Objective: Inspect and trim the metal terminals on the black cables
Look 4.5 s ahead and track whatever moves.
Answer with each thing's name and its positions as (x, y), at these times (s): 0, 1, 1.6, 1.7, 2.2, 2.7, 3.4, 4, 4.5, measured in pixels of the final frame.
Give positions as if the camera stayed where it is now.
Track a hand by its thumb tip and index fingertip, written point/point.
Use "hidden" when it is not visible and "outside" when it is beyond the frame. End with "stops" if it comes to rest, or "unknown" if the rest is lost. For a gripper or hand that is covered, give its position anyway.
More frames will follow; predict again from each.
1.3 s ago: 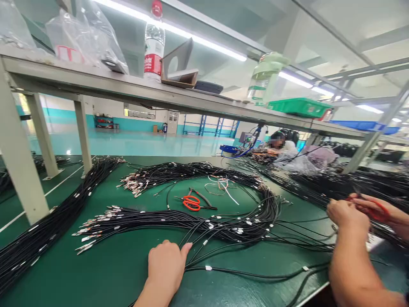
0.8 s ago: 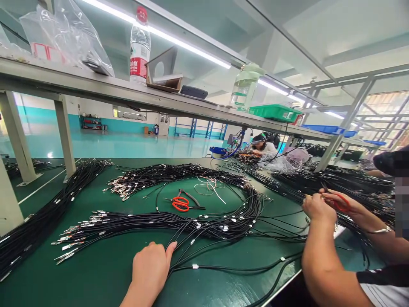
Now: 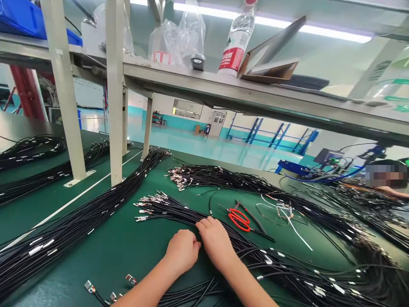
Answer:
black cable with metal terminal: (188, 246) (203, 225) (207, 229) stops
left hand: (196, 241)/(195, 251) (205, 229)/(206, 225) (210, 230)/(205, 227) (210, 230)/(206, 229) (211, 230)/(206, 240) (211, 231)/(206, 241) (209, 232)/(203, 230) (210, 234)/(204, 230) (210, 233)/(207, 231)
right hand: (203, 229)/(197, 227) (215, 217)/(209, 216) (212, 221)/(211, 229) (212, 220)/(209, 225) (212, 220)/(215, 233) (212, 221)/(216, 234) stops

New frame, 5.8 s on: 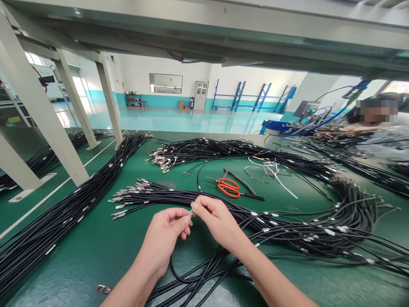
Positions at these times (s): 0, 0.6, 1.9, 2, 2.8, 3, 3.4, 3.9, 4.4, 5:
black cable with metal terminal: (190, 216) (189, 213) (188, 212) (187, 209) (133, 257) (102, 273) hidden hidden hidden hidden
black cable with metal terminal: hidden hidden hidden hidden hidden hidden (143, 235) (195, 204) (196, 207) (196, 208)
left hand: (193, 215)/(192, 217) (191, 214)/(190, 217) (190, 214)/(190, 217) (190, 214)/(190, 217) (136, 240)/(131, 260) (114, 273)/(115, 286) (159, 202)/(163, 206) (196, 207)/(194, 228) (197, 208)/(196, 208) (198, 208)/(196, 217)
right hand: (192, 203)/(197, 216) (192, 203)/(195, 214) (192, 201)/(195, 214) (192, 200)/(196, 213) (200, 205)/(194, 203) (199, 204)/(197, 206) (199, 200)/(200, 203) (202, 194)/(198, 196) (199, 195)/(205, 210) (199, 197)/(202, 210)

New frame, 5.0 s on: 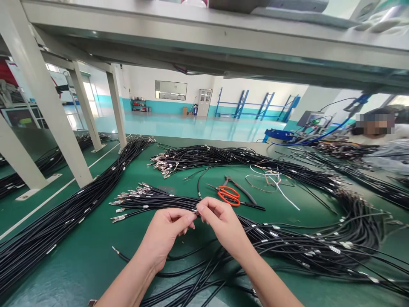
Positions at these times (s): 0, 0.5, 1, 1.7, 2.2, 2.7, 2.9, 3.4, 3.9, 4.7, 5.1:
left hand: (196, 215)/(194, 223) (195, 216)/(191, 210) (196, 215)/(192, 212) (193, 213)/(189, 208) (193, 214)/(191, 211) (194, 214)/(193, 208) (194, 215)/(194, 209) (198, 215)/(194, 216) (194, 218)/(194, 214) (199, 219)/(198, 222) (198, 219)/(196, 220)

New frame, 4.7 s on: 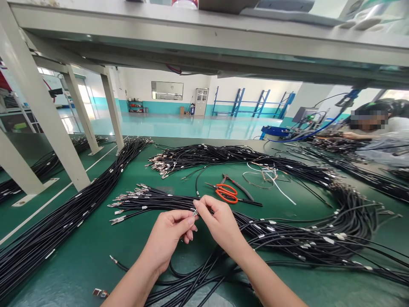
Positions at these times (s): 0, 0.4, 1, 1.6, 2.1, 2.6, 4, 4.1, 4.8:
black cable with metal terminal: (194, 215) (194, 216) (193, 215) (164, 203) hidden hidden hidden hidden hidden
left hand: (197, 217)/(196, 221) (196, 218)/(195, 218) (195, 217)/(194, 217) (166, 206)/(166, 189) unknown
right hand: (195, 200)/(203, 215) (195, 202)/(205, 217) (194, 201)/(201, 215) (185, 227)/(182, 232) (175, 249)/(168, 253) (188, 220)/(184, 223) (192, 204)/(192, 211) (192, 205)/(192, 211) (190, 208)/(187, 213)

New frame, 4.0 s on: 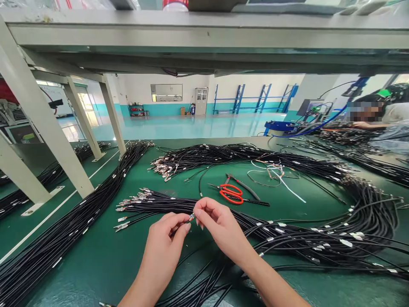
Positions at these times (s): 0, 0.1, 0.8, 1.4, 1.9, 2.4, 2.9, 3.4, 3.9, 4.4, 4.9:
orange-handled scissors: (230, 194) (230, 194) (230, 194) (230, 194) (230, 194) (230, 194) (230, 194) (230, 194) (227, 194) (235, 195) (267, 264)
black cable with metal terminal: (190, 219) (189, 218) (187, 217) (187, 219) (187, 221) (187, 221) (188, 223) (187, 221) (193, 223) (196, 229) (212, 260)
left hand: (192, 223)/(189, 216) (191, 222)/(189, 216) (188, 220)/(186, 214) (188, 221)/(187, 218) (188, 222)/(187, 219) (189, 221)/(187, 217) (191, 223)/(190, 220) (188, 223)/(187, 218) (193, 223)/(191, 226) (197, 230)/(200, 235) (209, 262)/(210, 263)
right hand: (195, 208)/(195, 215) (195, 209)/(195, 215) (193, 212)/(191, 218) (192, 212)/(192, 220) (192, 214)/(197, 225) (192, 214)/(196, 225) (193, 213)/(197, 225) (193, 212)/(196, 224) (225, 190)/(221, 188) (235, 197)/(237, 198) (241, 265)/(263, 256)

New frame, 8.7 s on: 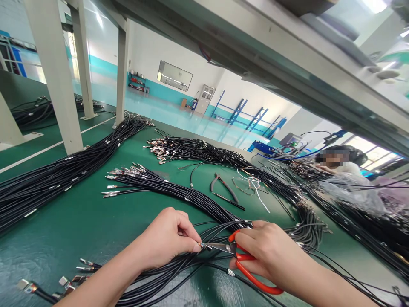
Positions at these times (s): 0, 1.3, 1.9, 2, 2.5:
orange-handled scissors: (243, 259) (221, 219) (214, 223) (209, 222) (209, 224)
black cable with metal terminal: (201, 246) (196, 213) (191, 210) (188, 209) (189, 212)
left hand: (202, 245)/(198, 246) (192, 211)/(193, 212) (199, 212)/(194, 218) (195, 210)/(190, 219) (194, 214)/(186, 224)
right hand: (228, 259)/(246, 252) (203, 207)/(208, 221) (193, 205)/(198, 217) (190, 206)/(196, 217) (208, 222)/(207, 220)

